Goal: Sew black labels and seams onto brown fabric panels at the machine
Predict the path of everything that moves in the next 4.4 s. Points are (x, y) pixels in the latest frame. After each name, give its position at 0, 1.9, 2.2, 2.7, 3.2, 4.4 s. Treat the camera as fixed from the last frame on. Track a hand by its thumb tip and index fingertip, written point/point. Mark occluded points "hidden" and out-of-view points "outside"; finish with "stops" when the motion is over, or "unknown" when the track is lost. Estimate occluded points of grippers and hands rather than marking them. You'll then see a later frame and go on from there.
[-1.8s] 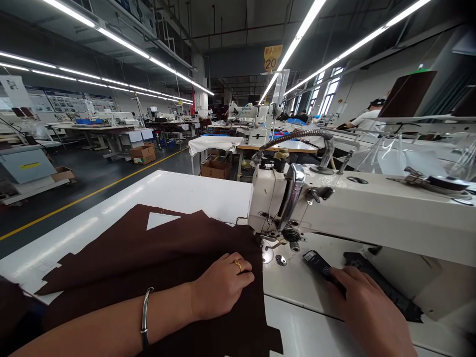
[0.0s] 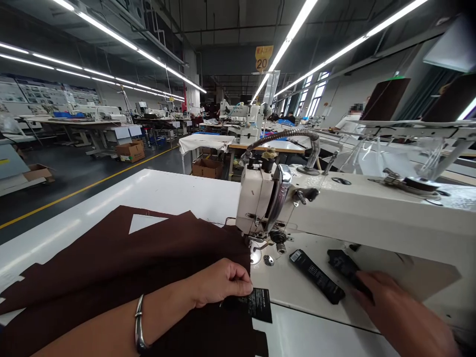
brown fabric panel: (167, 273) (172, 270) (176, 266) (181, 279) (182, 286) (182, 290)
black label with barcode: (248, 302) (233, 295) (228, 280) (228, 265) (231, 260) (229, 261)
black printed label: (353, 274) (235, 290) (230, 277) (230, 263) stops
left hand: (255, 291)/(250, 295) (236, 286)/(249, 269) (233, 275)/(244, 259) (206, 269)/(214, 242) (220, 257)/(223, 256) (216, 259)/(218, 259)
right hand: (364, 284)/(358, 283) (263, 305)/(260, 281) (245, 283)/(252, 295) (245, 270)/(247, 280) (245, 270)/(248, 278) (245, 267)/(244, 266)

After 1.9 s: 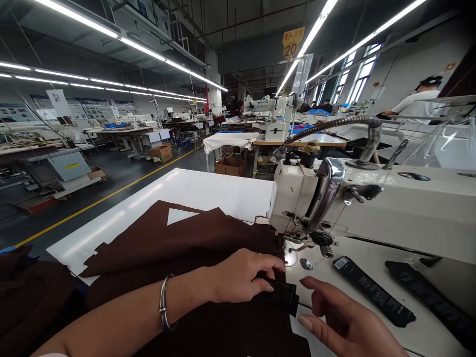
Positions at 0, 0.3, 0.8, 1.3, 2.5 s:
brown fabric panel: (208, 263) (211, 259) (215, 273) (216, 280) (216, 283)
black label with barcode: (273, 296) (266, 280) (264, 266) stops
black printed label: (275, 291) (268, 277) (266, 263) stops
left hand: (273, 288)/(288, 272) (269, 276)/(281, 261) (239, 266)/(246, 240) (253, 256)/(256, 256) (249, 257)/(251, 258)
right hand: (306, 313)/(299, 286) (283, 286)/(291, 300) (282, 273)/(283, 283) (281, 273)/(284, 282) (280, 270)/(279, 269)

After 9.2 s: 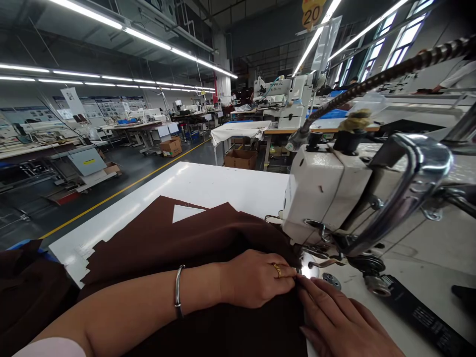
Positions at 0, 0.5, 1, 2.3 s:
brown fabric panel: (219, 283) (219, 286) (219, 285) (206, 287)
black label with barcode: (274, 283) (276, 273) (273, 268) hidden
black printed label: (276, 281) (278, 272) (277, 268) hidden
left hand: (283, 287)/(292, 283) (284, 275)/(291, 278) (258, 232)/(261, 223) (281, 295)/(280, 295)
right hand: (307, 321)/(295, 286) (311, 318)/(295, 287) (313, 318)/(295, 290) (318, 316)/(297, 292)

